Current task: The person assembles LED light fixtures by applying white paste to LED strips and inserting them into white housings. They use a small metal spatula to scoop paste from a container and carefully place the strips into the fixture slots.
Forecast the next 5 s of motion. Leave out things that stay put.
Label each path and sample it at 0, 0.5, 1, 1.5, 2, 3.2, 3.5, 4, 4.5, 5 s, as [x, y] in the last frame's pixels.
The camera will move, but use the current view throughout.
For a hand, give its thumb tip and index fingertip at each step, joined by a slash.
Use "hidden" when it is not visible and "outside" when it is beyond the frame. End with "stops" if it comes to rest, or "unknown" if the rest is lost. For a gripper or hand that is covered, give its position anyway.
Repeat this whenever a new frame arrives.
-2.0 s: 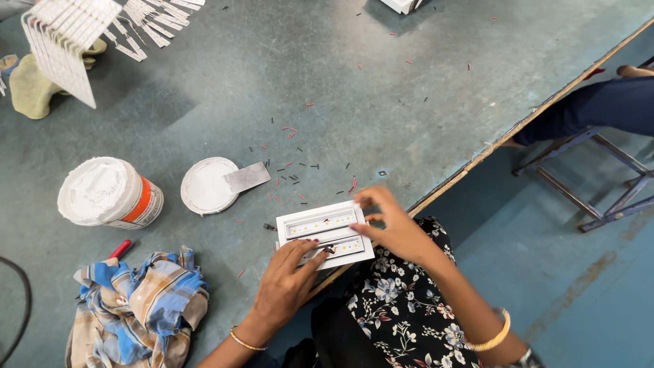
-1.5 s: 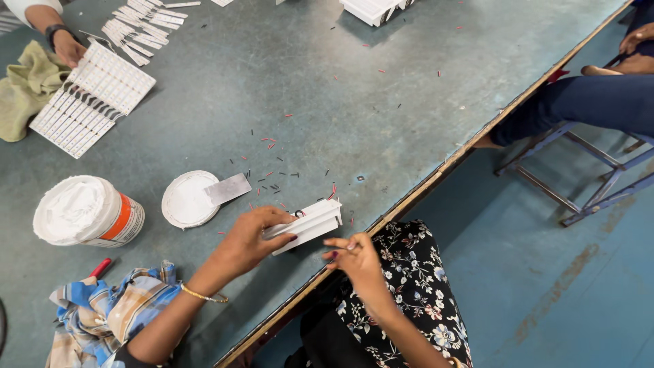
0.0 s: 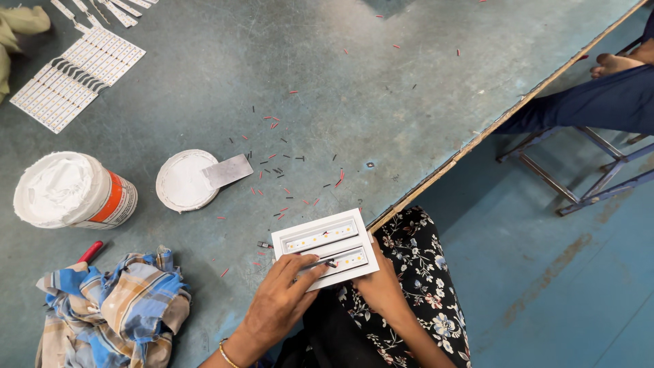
left hand: [315, 294]/[323, 266] [315, 296]/[325, 264] [313, 297]/[326, 271] [311, 291]/[323, 268] [311, 288]/[322, 266] [329, 274]/[320, 266] [329, 273]/[323, 265] [337, 272]/[331, 265] [344, 269]/[338, 256] [345, 266]/[341, 253]
right hand: [351, 270]/[356, 232] [353, 270]/[356, 233] [351, 268]/[357, 235] [351, 263]/[348, 243] [357, 269]/[351, 241] [357, 256]/[353, 248] [358, 258]/[354, 246] [357, 259]/[352, 246] [360, 262]/[361, 244] [357, 268]/[358, 254]

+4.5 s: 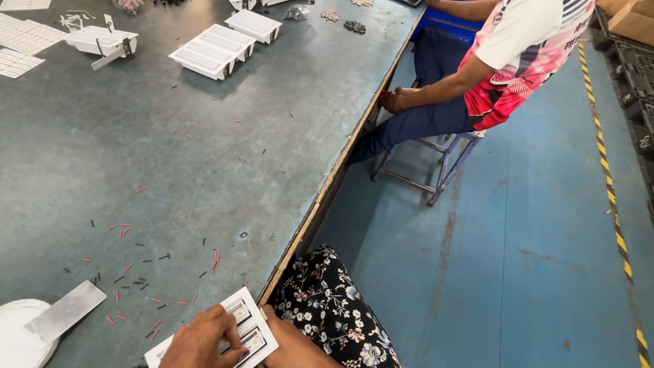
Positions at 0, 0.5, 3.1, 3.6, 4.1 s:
white two-slot LED fixture housing: [217, 340] [222, 336] hidden hidden [162, 322]
right hand: [253, 339]/[251, 317] [255, 347]/[254, 329] outside outside outside

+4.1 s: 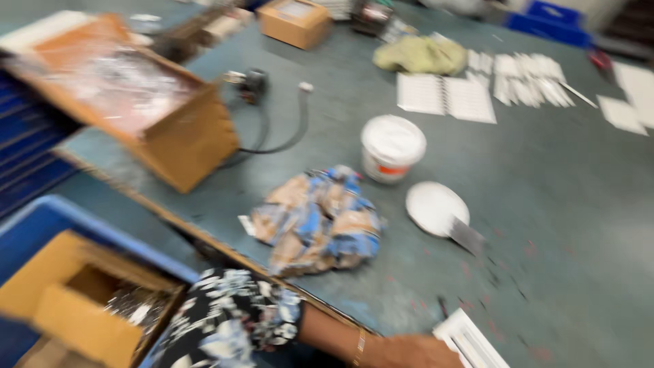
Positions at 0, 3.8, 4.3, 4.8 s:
right hand: [292, 292]/[286, 287] [329, 265]/[327, 262] [327, 264]/[326, 261] [341, 272]/[339, 266]

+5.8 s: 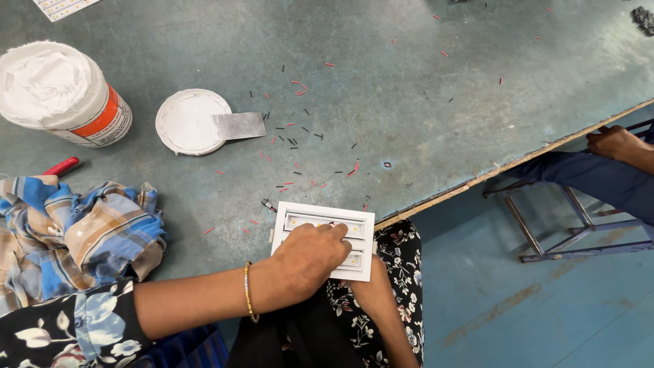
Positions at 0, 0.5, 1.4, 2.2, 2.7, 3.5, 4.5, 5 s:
white two-slot LED fixture housing: [323, 241] [322, 246] [323, 243] [315, 240] [310, 237] [311, 242] stops
left hand: [326, 263]/[332, 256] [331, 267]/[329, 266] [321, 266]/[323, 257] [310, 259]/[315, 249] [307, 260]/[313, 250] [279, 259]/[283, 243] [287, 259]/[287, 249] [284, 257]/[284, 247]
right hand: [348, 268]/[339, 262] [346, 272]/[340, 269] [352, 273]/[353, 258] [333, 264]/[330, 239] [329, 262]/[323, 234] [329, 267]/[334, 243] [332, 270]/[338, 249] [336, 270]/[335, 246]

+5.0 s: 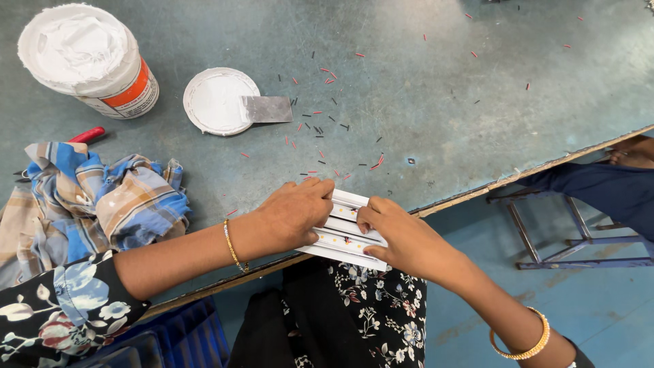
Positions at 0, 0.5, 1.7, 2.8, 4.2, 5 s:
white two-slot LED fixture housing: [343, 227] [341, 225] [348, 210] [347, 225] stops
left hand: [314, 238]/[315, 229] [324, 241]/[326, 228] [324, 233]/[326, 213] [322, 259]/[330, 234] [326, 265]/[344, 240] [321, 262]/[333, 236]
right hand: [365, 254]/[366, 231] [363, 252]/[367, 229] [373, 226]/[375, 216] [362, 258]/[355, 251] [367, 260]/[359, 257] [362, 251]/[359, 240]

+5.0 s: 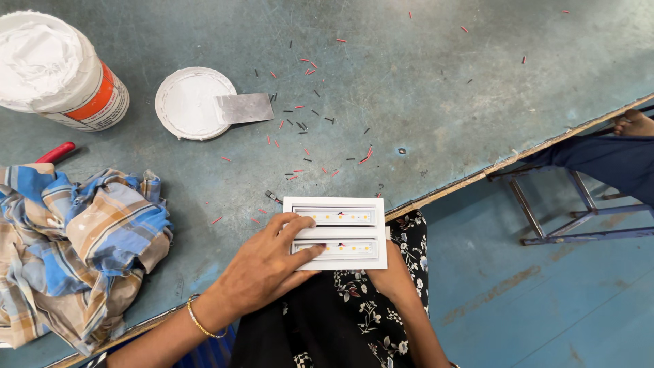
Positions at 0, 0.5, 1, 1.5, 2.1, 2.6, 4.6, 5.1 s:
white two-slot LED fixture housing: [335, 233] [336, 231] [334, 233] [330, 233] [325, 240] [331, 236] outside hidden
left hand: [311, 276]/[321, 248] [312, 273]/[317, 245] [312, 275]/[315, 249] [312, 278]/[318, 248] [299, 284]/[302, 258] [298, 278]/[301, 244] unknown
right hand: [358, 253]/[354, 241] [350, 254]/[347, 240] [377, 271]/[370, 238] [357, 247]/[364, 231] [353, 250]/[360, 235] [378, 250]/[369, 235] outside outside

